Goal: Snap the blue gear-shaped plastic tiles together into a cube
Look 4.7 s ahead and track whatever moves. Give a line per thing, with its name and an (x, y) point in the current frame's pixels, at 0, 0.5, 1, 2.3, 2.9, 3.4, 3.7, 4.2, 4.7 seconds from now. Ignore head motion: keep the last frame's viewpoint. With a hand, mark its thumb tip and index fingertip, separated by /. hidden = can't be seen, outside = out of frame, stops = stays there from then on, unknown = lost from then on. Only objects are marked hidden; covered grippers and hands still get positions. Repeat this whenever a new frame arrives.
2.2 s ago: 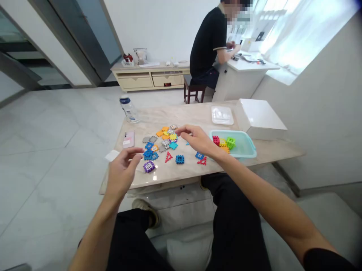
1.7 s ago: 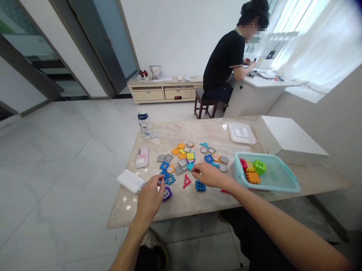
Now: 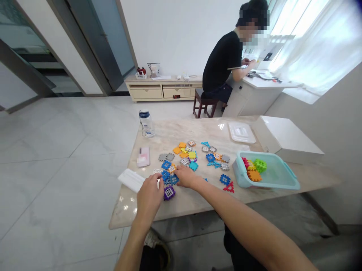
blue gear tile: (174, 180) (174, 182) (196, 179) (206, 180) (204, 183) (204, 182) (204, 183) (205, 183) hidden
left hand: (161, 179)/(162, 177) (164, 178)/(165, 176) (196, 178)/(193, 182) (180, 180)/(179, 176) (179, 180)/(178, 177) (179, 180)/(179, 180) (180, 180)/(180, 180) (180, 181)/(180, 180) (157, 175)/(157, 174)
right hand: (178, 185)/(176, 175) (179, 188)/(176, 175) (198, 186)/(196, 176) (209, 188)/(206, 177) (206, 191)/(205, 181) (206, 190)/(205, 182) (206, 190)/(206, 183) (206, 191)/(207, 183) (190, 171)/(189, 169)

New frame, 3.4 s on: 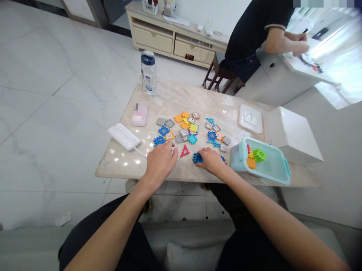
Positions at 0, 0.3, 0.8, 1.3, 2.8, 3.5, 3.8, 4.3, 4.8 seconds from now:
blue gear tile: (159, 141) (159, 141) (159, 141) (159, 141) (158, 142) (168, 136) (187, 143) (205, 152) (202, 158)
left hand: (174, 149)/(174, 148) (175, 149)/(174, 148) (175, 149)/(175, 148) (151, 137)/(151, 137) (143, 143)/(143, 144) (159, 142)/(158, 140) (190, 143)/(184, 150) (192, 139)/(190, 141) (182, 141)/(182, 141)
right hand: (197, 164)/(198, 156) (197, 164)/(199, 157) (198, 165)/(200, 158) (188, 142)/(187, 141) (160, 148)/(163, 141) (169, 139)/(173, 136) (187, 147)/(189, 135) (200, 157)/(201, 147) (200, 164)/(202, 156)

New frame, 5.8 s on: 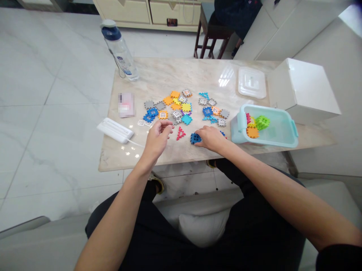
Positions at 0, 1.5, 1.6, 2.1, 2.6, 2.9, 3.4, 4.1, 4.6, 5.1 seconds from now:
stack of blue gear tiles: (195, 139) (195, 139) (195, 139) (193, 132) (187, 132) (186, 135) (187, 137) (188, 135) (188, 131) (183, 134)
left hand: (172, 127)/(172, 124) (174, 127)/(174, 125) (174, 127)/(174, 125) (180, 127)/(178, 127) (183, 131)/(192, 131) (186, 136)/(190, 135) (190, 139)/(192, 137) (189, 136)/(189, 131) (192, 135)/(188, 128) (190, 134)/(188, 131)
right hand: (196, 144)/(199, 137) (196, 144)/(197, 139) (196, 144)/(197, 140) (192, 138)/(192, 130) (188, 142)/(185, 123) (187, 143)/(182, 125) (185, 145)/(180, 129) (186, 143)/(181, 129) (189, 138)/(182, 125) (183, 139)/(178, 128)

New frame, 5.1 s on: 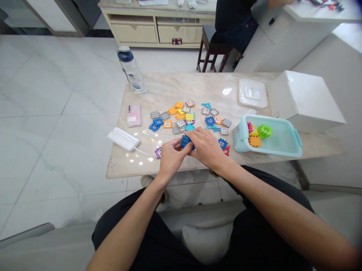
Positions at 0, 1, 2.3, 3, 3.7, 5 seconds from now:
left hand: (194, 143)/(192, 140) (187, 140)/(184, 136) (190, 142)/(189, 137) (191, 143)/(189, 139) (188, 146)/(186, 139) (185, 140)/(185, 135)

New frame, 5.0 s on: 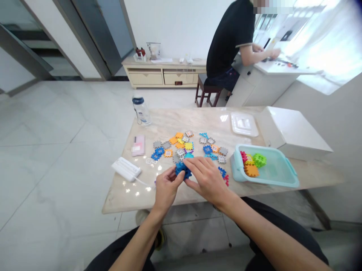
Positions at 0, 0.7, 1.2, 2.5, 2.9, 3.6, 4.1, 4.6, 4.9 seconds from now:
stack of blue gear tiles: (183, 170) (182, 171) (179, 165) (187, 169) (187, 169) (183, 165) (187, 166) (197, 173) (198, 174)
left hand: (185, 169)/(185, 164) (183, 171)/(183, 168) (179, 168)/(180, 164) (188, 176)/(184, 167) (190, 179)/(184, 168) (185, 168)/(184, 163) (189, 170)/(188, 164) (173, 160)/(170, 155) (167, 159)/(166, 157)
right hand: (186, 175)/(181, 161) (184, 177)/(179, 166) (185, 172)/(186, 157) (178, 176)/(185, 159) (179, 174)/(184, 159) (184, 180)/(185, 158) (189, 169)/(189, 163) (196, 173)/(200, 175) (198, 174)/(203, 178)

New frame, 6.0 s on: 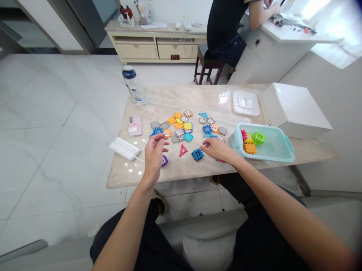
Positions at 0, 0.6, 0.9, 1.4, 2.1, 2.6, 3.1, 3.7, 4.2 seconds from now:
gray gear tile with white lattice: (179, 133) (179, 133) (176, 133) (181, 136) (183, 152) (166, 147) (166, 147) (165, 146) (174, 152)
left hand: (165, 138)/(165, 136) (159, 143)/(161, 141) (156, 145)/(160, 143) (166, 146)/(169, 146) (189, 147)/(182, 146) (172, 144)/(165, 139) (170, 143)/(164, 139) (169, 142)/(164, 139) (179, 150)/(175, 147)
right hand: (202, 147)/(203, 145) (183, 140)/(184, 138) (174, 138)/(177, 133) (177, 143)/(175, 133) (182, 159)/(176, 145) (201, 155)/(193, 142) (200, 162)/(191, 155) (201, 159)/(194, 156) (201, 155)/(190, 144)

